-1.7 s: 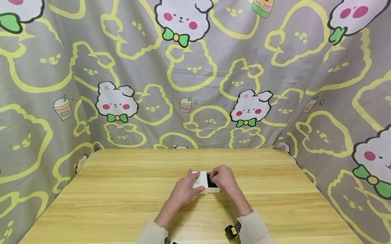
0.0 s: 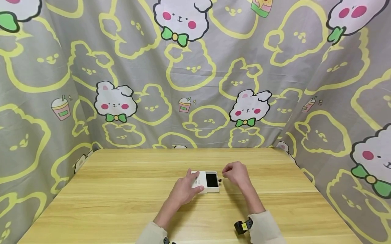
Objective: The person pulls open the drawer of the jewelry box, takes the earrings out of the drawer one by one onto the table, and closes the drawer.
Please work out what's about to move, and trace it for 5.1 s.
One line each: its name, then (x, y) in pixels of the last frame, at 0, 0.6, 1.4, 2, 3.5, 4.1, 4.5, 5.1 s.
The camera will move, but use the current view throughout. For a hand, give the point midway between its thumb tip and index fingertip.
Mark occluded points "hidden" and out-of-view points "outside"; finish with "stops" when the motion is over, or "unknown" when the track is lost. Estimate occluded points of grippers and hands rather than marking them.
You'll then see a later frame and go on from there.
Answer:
small earring: (222, 176) (225, 176) (228, 178) (228, 180) (229, 180) hidden hidden hidden
right hand: (225, 175) (228, 176) (230, 179) (231, 182) (231, 182) (230, 177) (228, 174) (223, 175)

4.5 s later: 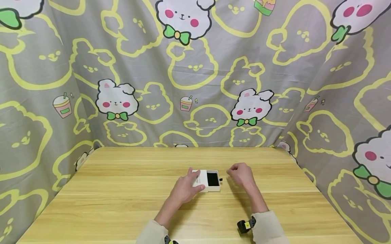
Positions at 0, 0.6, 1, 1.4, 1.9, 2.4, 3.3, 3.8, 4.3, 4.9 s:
right hand: (230, 173) (224, 174) (220, 176) (218, 177) (218, 178) (219, 178) (219, 178) (218, 178) (216, 177) (215, 177)

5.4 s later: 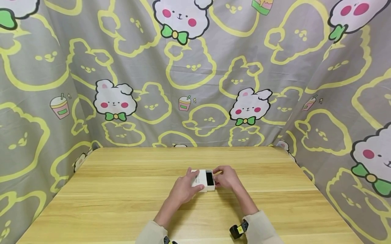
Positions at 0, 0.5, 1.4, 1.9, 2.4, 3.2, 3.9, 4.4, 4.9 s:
right hand: (213, 177) (213, 177) (213, 178) (212, 178) (209, 178) (206, 179) stops

